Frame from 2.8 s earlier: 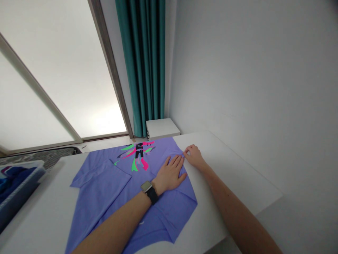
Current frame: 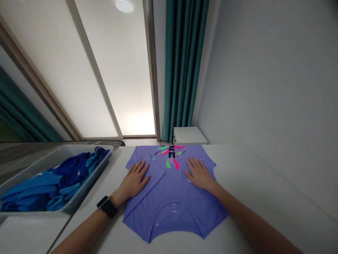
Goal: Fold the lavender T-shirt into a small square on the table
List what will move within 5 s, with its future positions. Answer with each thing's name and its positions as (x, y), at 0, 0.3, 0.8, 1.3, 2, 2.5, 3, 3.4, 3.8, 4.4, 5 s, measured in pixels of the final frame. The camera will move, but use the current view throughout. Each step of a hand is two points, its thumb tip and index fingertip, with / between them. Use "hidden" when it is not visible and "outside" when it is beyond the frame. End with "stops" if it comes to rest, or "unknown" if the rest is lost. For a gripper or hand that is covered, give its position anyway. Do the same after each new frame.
lavender T-shirt: (173, 183) (173, 184) (172, 193) (172, 194) (173, 193) (173, 188) (173, 189) (173, 189) (173, 189) (173, 189) (173, 185)
left hand: (149, 176)/(149, 164) (149, 178)/(149, 166) (145, 189)/(145, 175) (140, 174)/(139, 163) (138, 171)/(134, 162) (139, 154)/(137, 147) (140, 152)/(136, 147) (138, 151)/(135, 147) (141, 152)/(139, 146) (142, 151)/(140, 146) (138, 153)/(140, 147)
right hand: (185, 171)/(187, 160) (185, 173)/(187, 162) (186, 183)/(187, 169) (189, 173)/(191, 162) (192, 171)/(194, 161) (192, 172)/(194, 161) (193, 172)/(195, 161) (193, 172)/(195, 162) (193, 172)/(195, 161) (193, 172)/(195, 162) (153, 162)/(152, 154)

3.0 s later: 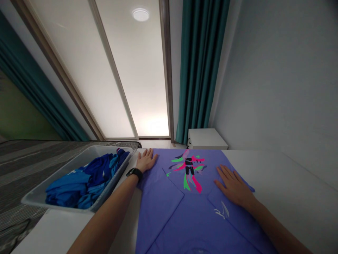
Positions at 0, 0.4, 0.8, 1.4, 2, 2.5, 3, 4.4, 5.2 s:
lavender T-shirt: (193, 198) (193, 198) (192, 197) (193, 197) (193, 193) (192, 187) (193, 185) (193, 186) (191, 188)
left hand: (157, 155)/(153, 149) (155, 154)/(152, 149) (158, 155)/(156, 148) (159, 154)/(157, 149) (155, 155)/(157, 149) (154, 155)/(156, 149) (153, 152)/(156, 148) (149, 147)/(151, 147) (151, 148)/(152, 149)
right hand: (216, 181)/(217, 168) (216, 181)/(217, 169) (215, 181)/(217, 169) (216, 181)/(217, 169) (171, 166)/(169, 158) (157, 156)/(156, 151) (157, 156)/(156, 150) (157, 156)/(156, 150) (159, 153)/(157, 148)

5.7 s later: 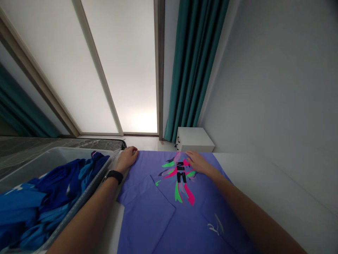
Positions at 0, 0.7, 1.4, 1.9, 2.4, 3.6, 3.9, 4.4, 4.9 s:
left hand: (137, 151)/(137, 151) (137, 151)/(138, 150) (138, 149)/(139, 150) (138, 150)/(139, 150) (139, 150)/(139, 151) (131, 151)/(132, 153) (128, 169)/(128, 170) (128, 168)/(128, 170) (127, 177)/(127, 179)
right hand: (188, 158)/(184, 153) (211, 154)/(207, 152) (212, 152)/(208, 151) (213, 152)/(208, 153) (211, 152)/(208, 154) (224, 156)/(223, 159) (226, 172)/(225, 175) (228, 175)/(225, 175) (232, 181)/(229, 181)

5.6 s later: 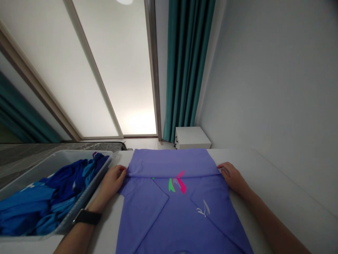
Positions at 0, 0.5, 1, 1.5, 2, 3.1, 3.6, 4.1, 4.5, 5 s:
lavender T-shirt: (177, 200) (177, 197) (178, 195) stops
left hand: (127, 170)/(126, 172) (128, 160)/(130, 157) (137, 151)/(138, 150) (134, 150)/(136, 150) (137, 151)/(136, 151) (136, 152)/(136, 152) (135, 150)/(135, 150) (134, 150)/(135, 151) (132, 152)/(134, 150) (133, 153)/(134, 154)
right hand: (221, 170)/(217, 170) (171, 172)/(167, 173) (166, 174)/(163, 175) (166, 174)/(163, 175) (177, 163)/(172, 163) (205, 151)/(202, 149) (204, 147)/(202, 145) (206, 146)/(205, 147) (205, 148)/(202, 145) (205, 150)/(201, 150)

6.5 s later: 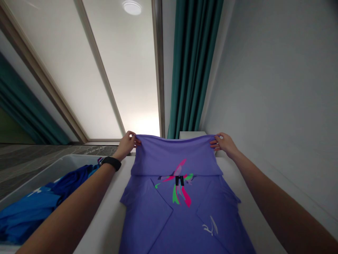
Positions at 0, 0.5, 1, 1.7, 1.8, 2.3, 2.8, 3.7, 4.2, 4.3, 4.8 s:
lavender T-shirt: (181, 198) (180, 198) (181, 207) (181, 208) stops
left hand: (136, 136)/(136, 136) (140, 138)/(138, 138) (132, 163)/(133, 167) (137, 170)/(137, 170) (136, 173)/(137, 170) (135, 172)/(136, 171) (134, 172)/(135, 171) (133, 173)/(134, 172) stops
right hand: (212, 136)/(214, 137) (214, 139)/(214, 139) (220, 165)/(219, 167) (221, 172)/(217, 171) (222, 175)/(217, 171) (220, 173)/(218, 173) (221, 174)/(216, 172) (222, 177)/(216, 173) (216, 175)/(216, 174) (217, 174)/(216, 175) (221, 175)/(219, 175)

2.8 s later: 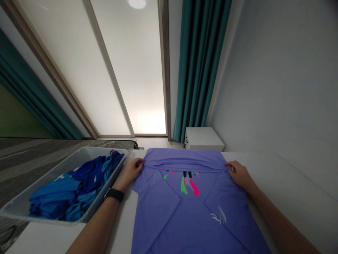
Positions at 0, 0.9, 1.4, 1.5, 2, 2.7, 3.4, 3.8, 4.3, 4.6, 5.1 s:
left hand: (144, 164)/(144, 163) (143, 164)/(143, 163) (145, 162)/(143, 163) (145, 162)/(143, 163) (143, 163)/(142, 164) (145, 159)/(143, 158) (146, 158)/(147, 157) (146, 156)/(145, 155) (147, 150)/(147, 148) (147, 148)/(147, 146) (149, 147)/(150, 145)
right hand: (229, 168)/(224, 166) (230, 171)/(224, 167) (225, 168)/(224, 168) (225, 167)/(224, 168) (229, 168)/(228, 168) (229, 164)/(225, 163) (226, 160)/(220, 158) (226, 159)/(221, 155) (221, 154)/(217, 150) (220, 151)/(215, 150) (218, 149)/(214, 148)

